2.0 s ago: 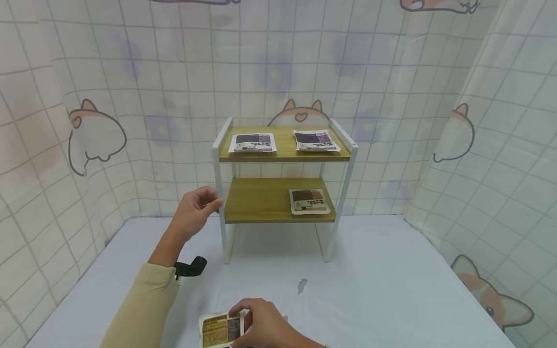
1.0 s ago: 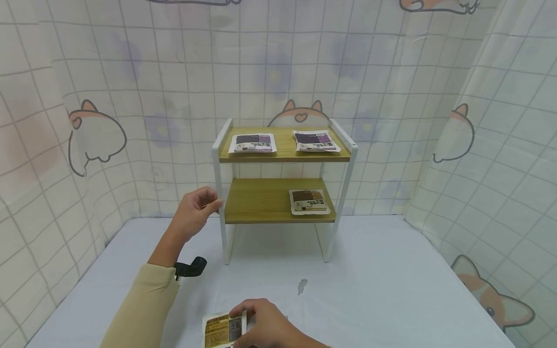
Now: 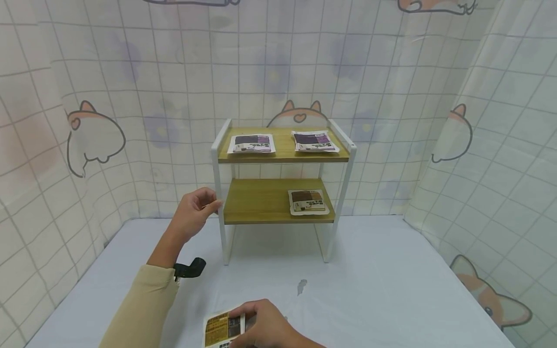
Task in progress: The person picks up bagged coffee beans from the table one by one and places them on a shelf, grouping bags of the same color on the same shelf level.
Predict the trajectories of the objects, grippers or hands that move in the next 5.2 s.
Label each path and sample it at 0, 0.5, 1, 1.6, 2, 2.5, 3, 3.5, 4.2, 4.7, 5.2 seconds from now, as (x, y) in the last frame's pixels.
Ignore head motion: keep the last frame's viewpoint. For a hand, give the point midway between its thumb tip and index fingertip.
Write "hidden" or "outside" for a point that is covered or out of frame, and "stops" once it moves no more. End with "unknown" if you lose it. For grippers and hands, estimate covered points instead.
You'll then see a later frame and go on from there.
white coffee bean bag with yellow-brown label: (225, 333) (226, 332) (228, 332) (228, 332) (228, 332) (228, 333) (228, 332) (227, 332) (227, 332) (232, 323) (240, 304)
right hand: (234, 326) (234, 325) (235, 324) (235, 324) (234, 325) (234, 324) (234, 324) (234, 325) (234, 324) (239, 314) (248, 296)

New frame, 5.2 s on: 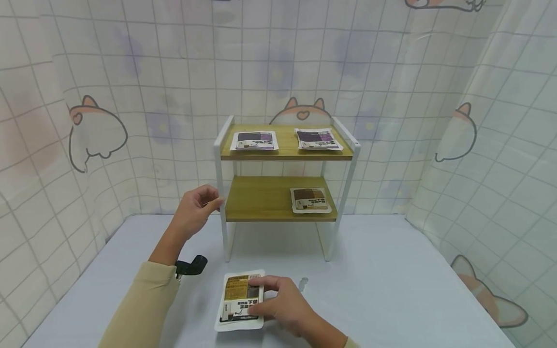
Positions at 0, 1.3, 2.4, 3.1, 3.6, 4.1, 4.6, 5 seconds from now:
white coffee bean bag with yellow-brown label: (241, 301) (248, 259) (248, 233) (249, 222) (249, 220) stops
right hand: (249, 293) (257, 253) (258, 231) (259, 221) stops

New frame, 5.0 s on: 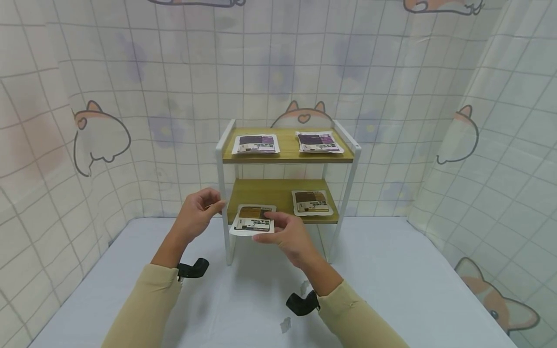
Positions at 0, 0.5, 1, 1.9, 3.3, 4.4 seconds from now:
white coffee bean bag with yellow-brown label: (253, 219) (252, 216) (253, 211) (254, 206) (255, 203) hidden
right hand: (259, 223) (260, 220) (260, 216) (259, 212) (260, 208) unknown

